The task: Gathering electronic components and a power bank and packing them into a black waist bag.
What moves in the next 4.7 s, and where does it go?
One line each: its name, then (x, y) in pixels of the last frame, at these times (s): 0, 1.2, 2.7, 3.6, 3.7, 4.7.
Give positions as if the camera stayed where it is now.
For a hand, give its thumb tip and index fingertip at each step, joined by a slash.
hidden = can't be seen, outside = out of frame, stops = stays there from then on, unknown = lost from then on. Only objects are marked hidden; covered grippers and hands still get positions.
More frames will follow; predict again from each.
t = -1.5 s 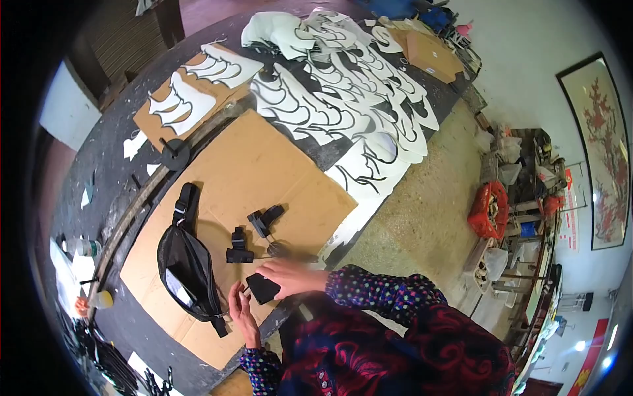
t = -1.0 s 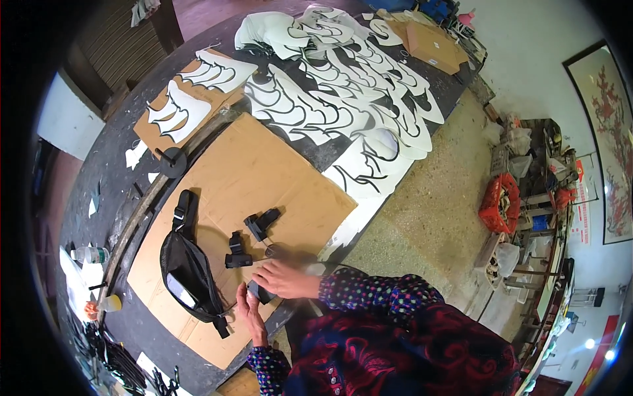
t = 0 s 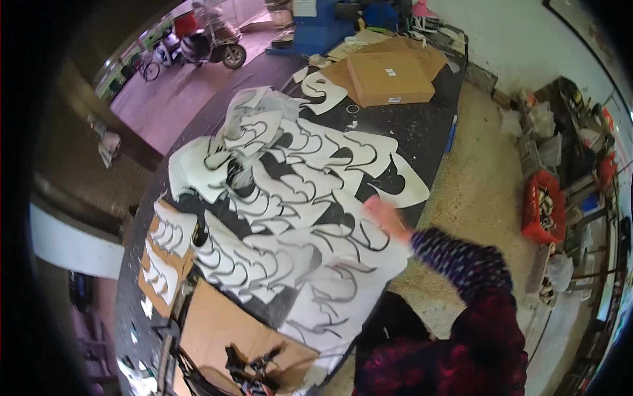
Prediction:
black mesh waist bag: (198, 380) (198, 380) (213, 394) outside outside outside
square black electronic box: (260, 390) (260, 390) outside outside outside outside
black strap-mounted device: (240, 379) (240, 379) (240, 379) (264, 385) (262, 386) (208, 388)
black strap-mounted device: (235, 360) (235, 360) (235, 360) (262, 370) (260, 371) (207, 375)
black cable bundle with yellow tie: (269, 357) (269, 357) (269, 357) (290, 375) (288, 375) (218, 380)
small oblong black case: hidden (385, 147) (210, 334) stops
left hand: (266, 382)/(248, 380) (273, 393)/(263, 391) outside outside stops
right hand: (370, 214)/(368, 210) (400, 148)/(390, 152) (296, 393)/(266, 382) (308, 390)/(289, 381) (305, 391)/(288, 381) (226, 391)/(216, 386)

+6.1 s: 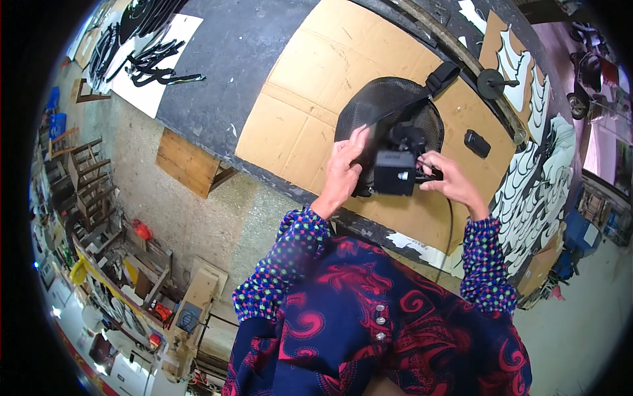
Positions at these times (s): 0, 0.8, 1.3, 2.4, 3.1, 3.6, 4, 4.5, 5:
black mesh waist bag: (388, 127) (384, 131) (383, 135) (391, 142) (392, 148) (385, 153) (392, 152) (380, 154) (378, 142)
square black electronic box: (394, 173) (387, 154) (374, 141) stops
black cable bundle with yellow tie: (426, 168) (435, 122) (418, 135) (386, 193) (386, 193) (386, 193) (379, 198) (367, 203) (367, 203)
left hand: (355, 171)/(369, 132) (359, 176)/(376, 139) (359, 181)/(356, 142) (351, 106)/(349, 79) (375, 165)/(365, 161) (374, 175)/(362, 157) (375, 178)/(374, 159) (365, 98)/(376, 93) (355, 83)/(360, 87)
right hand: (422, 185)/(430, 170) (420, 143)/(409, 136) (427, 158)/(425, 128) (411, 191)/(422, 196) (415, 171)/(421, 164) (394, 120)/(392, 108) (364, 96)/(357, 96) (367, 98)/(363, 98) (385, 126)/(381, 123)

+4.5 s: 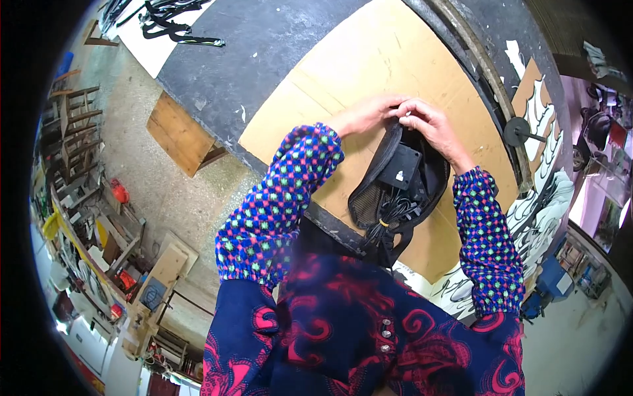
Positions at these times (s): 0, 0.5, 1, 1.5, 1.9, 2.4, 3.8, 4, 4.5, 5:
black mesh waist bag: (401, 178) (402, 165) (405, 169) (404, 167) (408, 178) (407, 180) (397, 169) stops
black cable bundle with yellow tie: (384, 223) (384, 223) (384, 223) (378, 237) (388, 244) (393, 243) (373, 232) (376, 233) (375, 239) (369, 241)
left hand: (399, 114)/(412, 112) (390, 95)/(394, 100) (388, 100)/(386, 104) (367, 222)/(363, 208) (374, 219)/(369, 222) (380, 218)/(381, 217) (360, 225)/(364, 227) (364, 229)/(369, 224) (367, 232)/(366, 234) (361, 237)/(354, 236)
right hand: (404, 117)/(399, 115) (418, 152)/(415, 149) (411, 195)/(410, 191) (394, 239)/(395, 233) (387, 227)/(389, 238) (391, 218)/(393, 231) (374, 230)/(369, 235) (373, 234)/(373, 243) (384, 237)/(383, 246) (378, 237)/(373, 240)

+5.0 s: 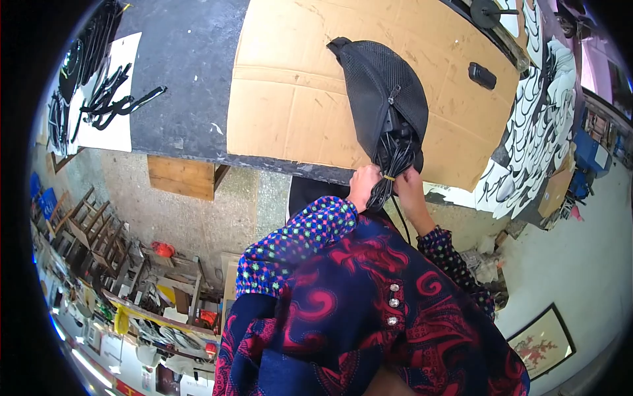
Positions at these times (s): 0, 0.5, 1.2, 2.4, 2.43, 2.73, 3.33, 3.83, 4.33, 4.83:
black mesh waist bag: (385, 99) (383, 98) (371, 103) (422, 98) (429, 99) (461, 122) (456, 126) (444, 119) (435, 116) (443, 120)
black cable bundle with yellow tie: (388, 177) (387, 173) (377, 176) (377, 176) (377, 176) (377, 176) (377, 176) (433, 178) (428, 176) (441, 180)
left hand: (381, 175)/(375, 177) (378, 174)/(376, 175) (354, 173)/(355, 172) (422, 69)/(407, 76) (429, 70)/(414, 77) (461, 80)/(451, 84) (455, 102)/(437, 112) (421, 167)/(419, 163) (409, 164)/(411, 154) (423, 174)/(419, 169)
right hand: (394, 170)/(391, 174) (401, 161)/(398, 172) (404, 146)/(405, 146) (421, 138)/(425, 138) (426, 139)/(431, 139) (471, 138)/(473, 139) (460, 141)/(465, 139) (430, 178)/(424, 176) (429, 170)/(428, 167) (445, 173)/(445, 179)

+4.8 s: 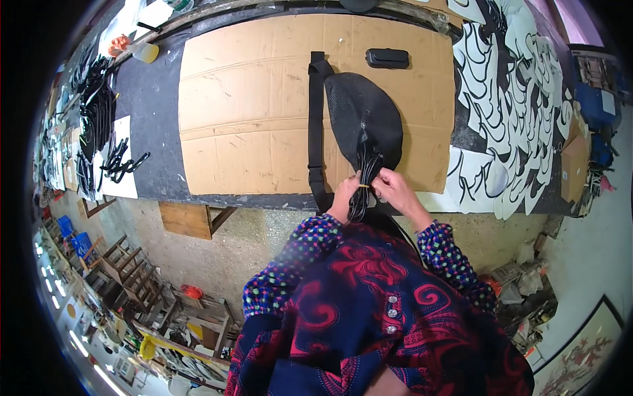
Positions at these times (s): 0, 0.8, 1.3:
left hand: (366, 186)/(363, 183) (359, 110)/(349, 120) (337, 183)/(334, 178)
right hand: (374, 177)/(378, 184) (371, 147)/(373, 146) (366, 200)/(362, 199)

